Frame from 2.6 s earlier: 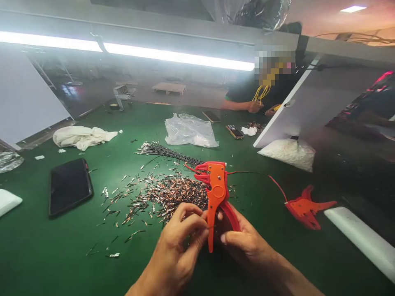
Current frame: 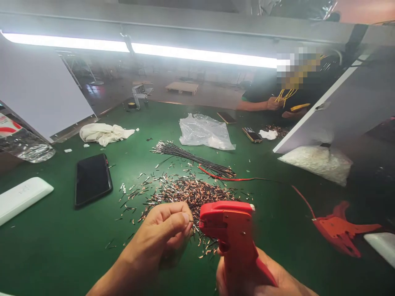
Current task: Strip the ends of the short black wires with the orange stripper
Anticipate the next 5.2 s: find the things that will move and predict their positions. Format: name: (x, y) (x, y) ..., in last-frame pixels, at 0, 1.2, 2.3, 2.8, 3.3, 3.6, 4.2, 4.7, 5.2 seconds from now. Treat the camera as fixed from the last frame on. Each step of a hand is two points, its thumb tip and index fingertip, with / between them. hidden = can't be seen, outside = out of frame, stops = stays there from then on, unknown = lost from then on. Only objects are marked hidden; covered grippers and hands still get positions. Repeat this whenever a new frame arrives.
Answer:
orange wire stripper: (239, 245) hidden hidden hidden (239, 217) (232, 219) (245, 217) (261, 214) (248, 230)
short black wire: (192, 221) (195, 217) (200, 217) (194, 209) (190, 208) (199, 217) (210, 225) (220, 233) (228, 224)
left hand: (195, 214)/(180, 236) (198, 206)/(185, 226) (201, 210)/(197, 224) (195, 205)/(196, 213) (195, 208)/(196, 209) (202, 221)/(206, 220) (253, 288)/outside (218, 234)/(223, 241) (223, 225)/(227, 245)

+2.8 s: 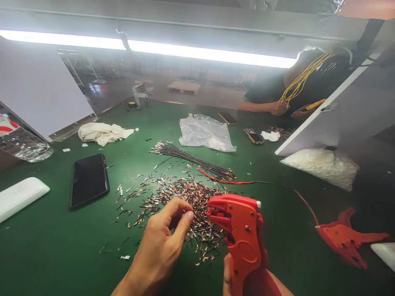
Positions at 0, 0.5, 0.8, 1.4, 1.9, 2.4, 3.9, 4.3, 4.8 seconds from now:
orange wire stripper: hidden (238, 225) (230, 226) (244, 224) (262, 223) (247, 240) (241, 240) (238, 245) (234, 247)
short black wire: (191, 215) (187, 214) (196, 224) (207, 233) (217, 242) (226, 234) (227, 231) (224, 235) (220, 242)
left hand: (192, 211)/(193, 219) (192, 214)/(193, 215) (199, 228)/(203, 227) outside (215, 243)/(220, 251) (221, 234)/(224, 256) (219, 238)/(227, 257) (217, 235)/(222, 249) (215, 242)/(215, 259)

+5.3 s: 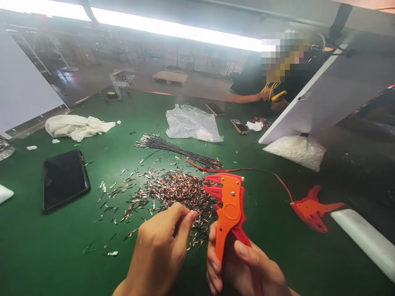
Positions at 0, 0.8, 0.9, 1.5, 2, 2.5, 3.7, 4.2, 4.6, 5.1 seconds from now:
orange wire stripper: (231, 211) (255, 197) (258, 195) (258, 191) (253, 191) (251, 190) (276, 129) (261, 159) (252, 162) (243, 166)
short black wire: (193, 214) (199, 167) hidden hidden hidden hidden hidden (202, 148) stops
short black wire: hidden hidden hidden hidden hidden (205, 140) (247, 112) (228, 128) (225, 152) (219, 184)
left hand: (189, 214)/(191, 228) (198, 170)/(195, 167) (204, 160)/(203, 155) unknown
right hand: (236, 243)/(214, 240) (257, 228)/(235, 220) (259, 225)/(237, 216) (257, 216)/(239, 210) (251, 215)/(235, 210) (245, 215)/(231, 210) (260, 166)/(243, 152) (248, 192)/(240, 176) unknown

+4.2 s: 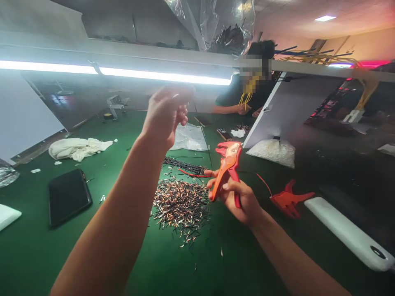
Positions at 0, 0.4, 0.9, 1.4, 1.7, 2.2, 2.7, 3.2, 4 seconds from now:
orange wire stripper: (230, 161) (226, 164) (221, 168) (212, 179) (208, 183) (219, 173) (215, 207) (210, 217) (213, 200)
short black wire: (205, 140) (204, 159) (202, 184) (200, 211) (203, 215) (175, 216) (121, 214) (123, 213) (189, 226)
left hand: (197, 91)/(191, 90) (238, 181)/(246, 192) (215, 233)/(216, 246) (203, 209)/(204, 220) (215, 221)/(204, 232) (199, 213)/(192, 218) (166, 184)/(166, 189) (170, 187)/(170, 190) (188, 225)/(197, 224)

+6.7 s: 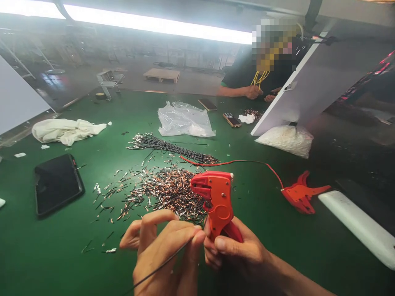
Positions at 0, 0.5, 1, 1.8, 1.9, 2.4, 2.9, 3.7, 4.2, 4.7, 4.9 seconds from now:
orange wire stripper: (221, 212) (218, 217) (216, 216) (223, 214) (224, 218) (222, 226) (221, 228) (230, 216) (227, 227) (226, 227) (225, 230)
short black wire: (162, 266) (165, 259) (164, 259) (119, 221) (118, 223) (119, 226) (116, 224) (175, 207) (168, 212) (160, 217) (160, 216)
left hand: (189, 228)/(197, 236) (191, 226)/(200, 237) (191, 222)/(197, 234) (172, 195)/(170, 210) (172, 193)/(168, 206) (178, 193)/(173, 212) (179, 193)/(176, 214) (182, 206)/(190, 200) (181, 206)/(185, 215) (182, 206)/(182, 226) (182, 205)/(179, 225)
right hand: (217, 245)/(209, 238) (214, 244)/(205, 246) (216, 230)/(212, 246) (226, 247)/(208, 244) (225, 252)/(208, 250) (222, 263)/(207, 262) (222, 256)/(209, 266) (227, 237)/(219, 255) (230, 250)/(215, 264) (230, 253)/(214, 265) (229, 260)/(214, 272)

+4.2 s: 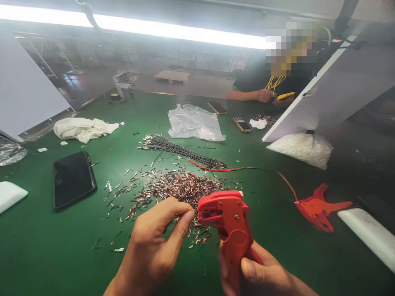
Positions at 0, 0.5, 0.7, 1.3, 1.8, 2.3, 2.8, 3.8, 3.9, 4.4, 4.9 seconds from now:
orange wire stripper: (238, 238) (237, 239) (236, 242) (234, 247) (235, 244) (235, 244) (235, 244) (234, 246) (234, 245) (234, 249) (233, 252)
short black wire: (179, 218) (171, 223) (171, 221) (170, 226) (168, 223) (163, 221) (162, 222) (162, 219) (161, 220) (160, 224) (160, 225)
left hand: (192, 213)/(196, 223) (194, 213)/(192, 234) (194, 213)/(190, 232) (192, 222)/(182, 240) (195, 219)/(188, 237) (192, 218)/(191, 228) (191, 224)/(189, 236) (189, 217)/(187, 227) (188, 218)/(186, 228) (190, 225)/(184, 235) (189, 230)/(178, 239)
right hand: (242, 264)/(225, 278) (242, 269)/(223, 278) (241, 275)/(223, 286) (240, 284)/outside (237, 276)/(230, 288) (239, 277)/(228, 290) (242, 283)/(223, 290) (243, 286)/(224, 293) (244, 285)/(223, 294) outside/(224, 291) outside

